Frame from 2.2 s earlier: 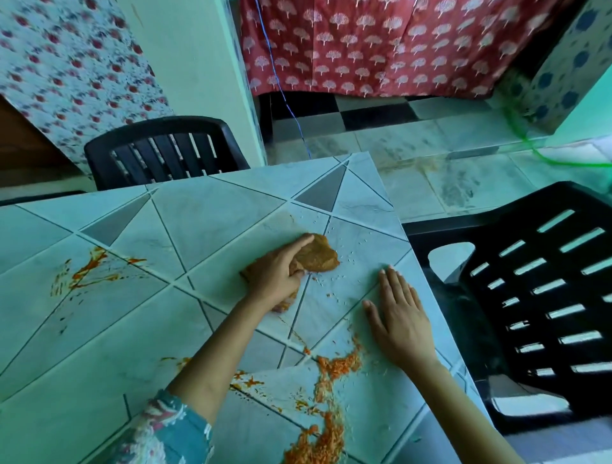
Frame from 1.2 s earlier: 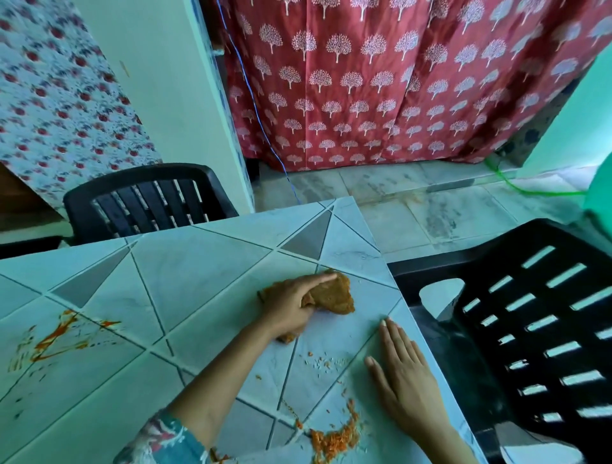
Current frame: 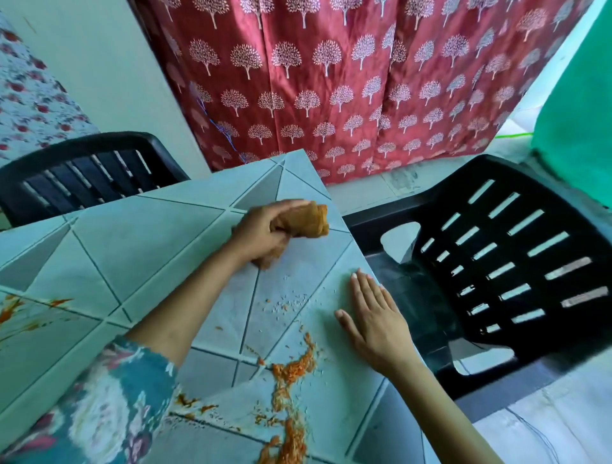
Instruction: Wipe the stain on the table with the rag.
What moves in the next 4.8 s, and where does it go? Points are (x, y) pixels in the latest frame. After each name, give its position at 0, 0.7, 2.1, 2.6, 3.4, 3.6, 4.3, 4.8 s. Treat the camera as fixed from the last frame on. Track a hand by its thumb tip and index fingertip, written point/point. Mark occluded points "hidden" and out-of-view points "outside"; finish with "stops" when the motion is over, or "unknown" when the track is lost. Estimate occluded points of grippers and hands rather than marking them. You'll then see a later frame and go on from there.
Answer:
brown cloth rag: (287, 228) (289, 288) (297, 318) (340, 270) (300, 364) (304, 415) (254, 426) outside
pile of orange lentils and rice: (288, 407) (288, 407) (279, 446) (281, 450) outside outside outside outside
left hand: (281, 239)/(307, 203) (271, 295)/(318, 265) (289, 322)/(326, 290) (334, 278)/(368, 254) (276, 369)/(330, 350) (273, 421)/(336, 398) (263, 430)/(279, 377) outside
right hand: (342, 313)/(355, 266) (361, 378)/(378, 316) (370, 463)/(418, 396) (380, 449)/(424, 403) outside/(433, 409) outside/(429, 408) outside/(424, 419) outside/(424, 421)

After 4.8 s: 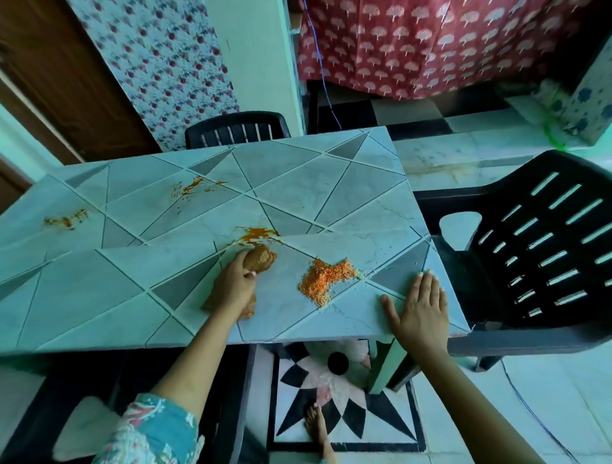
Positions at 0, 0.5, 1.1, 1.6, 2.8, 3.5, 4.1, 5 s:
brown cloth rag: (243, 280) (313, 248) (407, 256) (409, 285) (284, 254) (317, 295) (337, 303) (298, 235)
pile of orange lentils and rice: (324, 278) (333, 281) (347, 281) (347, 281) (347, 281) (341, 276) (336, 273) (329, 271)
left hand: (251, 272)/(249, 250) (315, 248)/(322, 222) (385, 245)/(420, 268) (394, 269)/(414, 302) (295, 253)/(300, 239) (306, 269)/(297, 277) (334, 301)/(313, 295) (299, 229)/(308, 212)
right hand: (387, 294)/(423, 271) (397, 305)/(420, 270) (420, 311)/(454, 282) (441, 305)/(451, 282) (390, 295)/(407, 266) (388, 298)/(405, 270) (394, 307)/(407, 275) (392, 274)/(399, 248)

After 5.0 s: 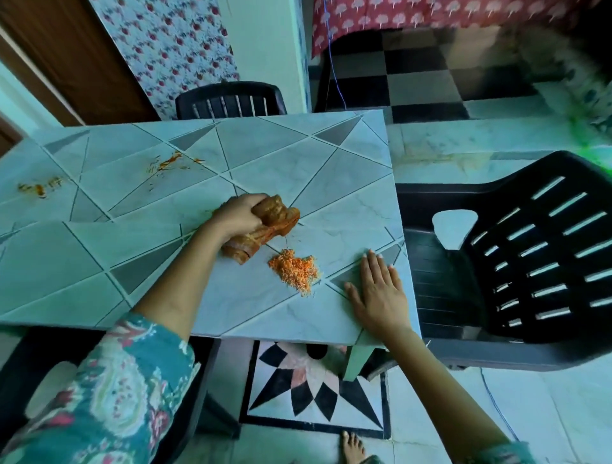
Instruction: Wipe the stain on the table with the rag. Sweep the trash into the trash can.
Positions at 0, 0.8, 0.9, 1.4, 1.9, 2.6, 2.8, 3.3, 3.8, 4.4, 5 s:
brown cloth rag: (259, 228) (232, 247) (214, 257) (227, 268) stops
left hand: (260, 222)/(273, 203) (238, 237)/(239, 221) (224, 244)/(215, 231) (215, 275)/(204, 254) outside outside outside outside outside outside outside
right hand: (348, 281)/(367, 250) (350, 283)/(366, 251) (349, 284)/(364, 251) (298, 287)/(305, 260) outside outside outside outside outside outside outside

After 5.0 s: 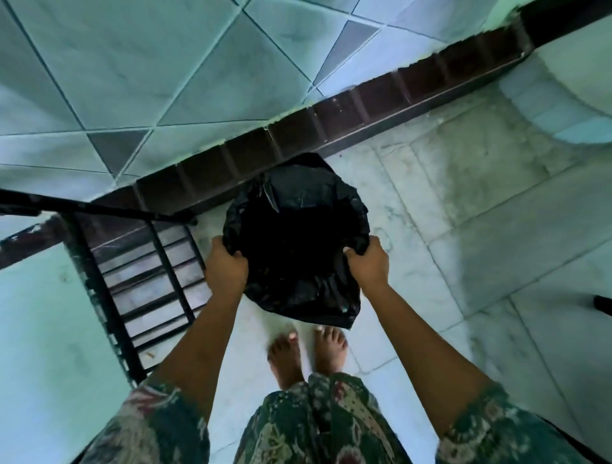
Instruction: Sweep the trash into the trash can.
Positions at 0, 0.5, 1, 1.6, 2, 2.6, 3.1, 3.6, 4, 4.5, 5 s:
small trash can with black liner: (297, 239) (322, 253) hidden hidden hidden hidden hidden hidden hidden outside outside
left hand: (236, 253)/(227, 245) (189, 250)/(168, 215) unknown
right hand: (349, 249)/(364, 241) (442, 302)/(442, 258) unknown

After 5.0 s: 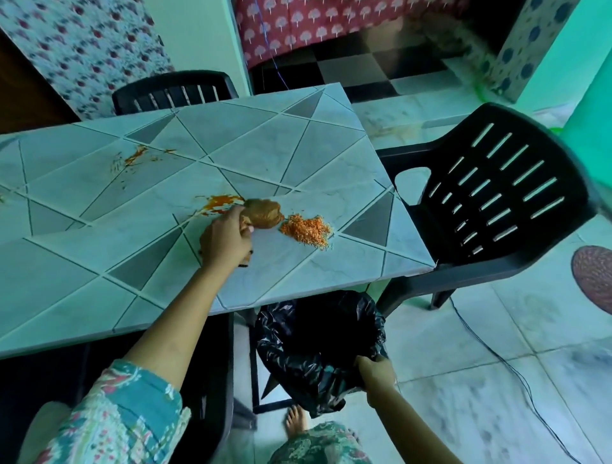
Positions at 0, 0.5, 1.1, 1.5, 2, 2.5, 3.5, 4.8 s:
brown cloth rag: (245, 228) (278, 221) (288, 284) (280, 275) (301, 241) (329, 206) (268, 244) (340, 295)
small trash can with black liner: (320, 344) (313, 339) (316, 340) (319, 343) (318, 346) (319, 348) (317, 355) (310, 360)
pile of orange lentils and rice: (307, 231) (311, 233) (324, 297) (333, 252) (333, 252) (333, 252) (315, 381) hidden
left hand: (247, 225)/(242, 208) (280, 223)/(294, 200) (280, 285)/(308, 257) (279, 281)/(289, 250) (299, 245)/(310, 214) (322, 211)/(347, 194) (260, 246)/(283, 218) (325, 300)/(366, 292)
right hand: (359, 364)/(361, 359) (347, 356)/(350, 350) (354, 355)/(357, 352) (356, 360)/(359, 356) (356, 363)/(358, 362) (365, 374)/(365, 372) (357, 378)/(360, 377) (356, 380)/(356, 378)

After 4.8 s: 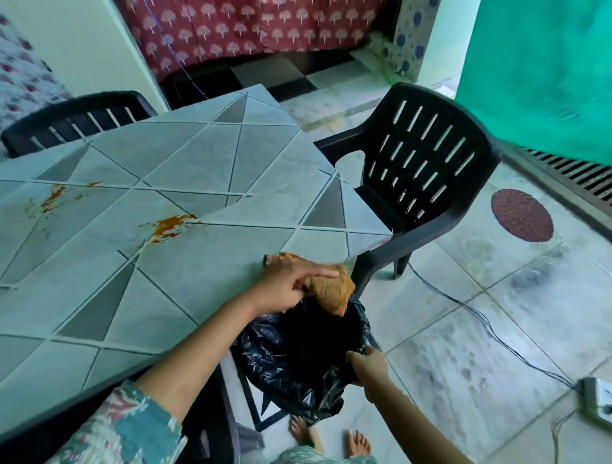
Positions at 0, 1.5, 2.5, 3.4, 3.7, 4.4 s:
brown cloth rag: (317, 282) (294, 343) (218, 262) (223, 279) (223, 279) hidden
small trash can with black liner: (302, 354) (309, 362) (294, 360) outside outside hidden
pile of orange lentils and rice: hidden hidden (289, 372) outside outside hidden
left hand: (303, 291)/(339, 272) (287, 343)/(289, 311) (204, 248)/(208, 252) outside outside unknown
right hand: (349, 358)/(349, 355) (349, 367)/(352, 363) (340, 363)/(341, 357) outside outside outside

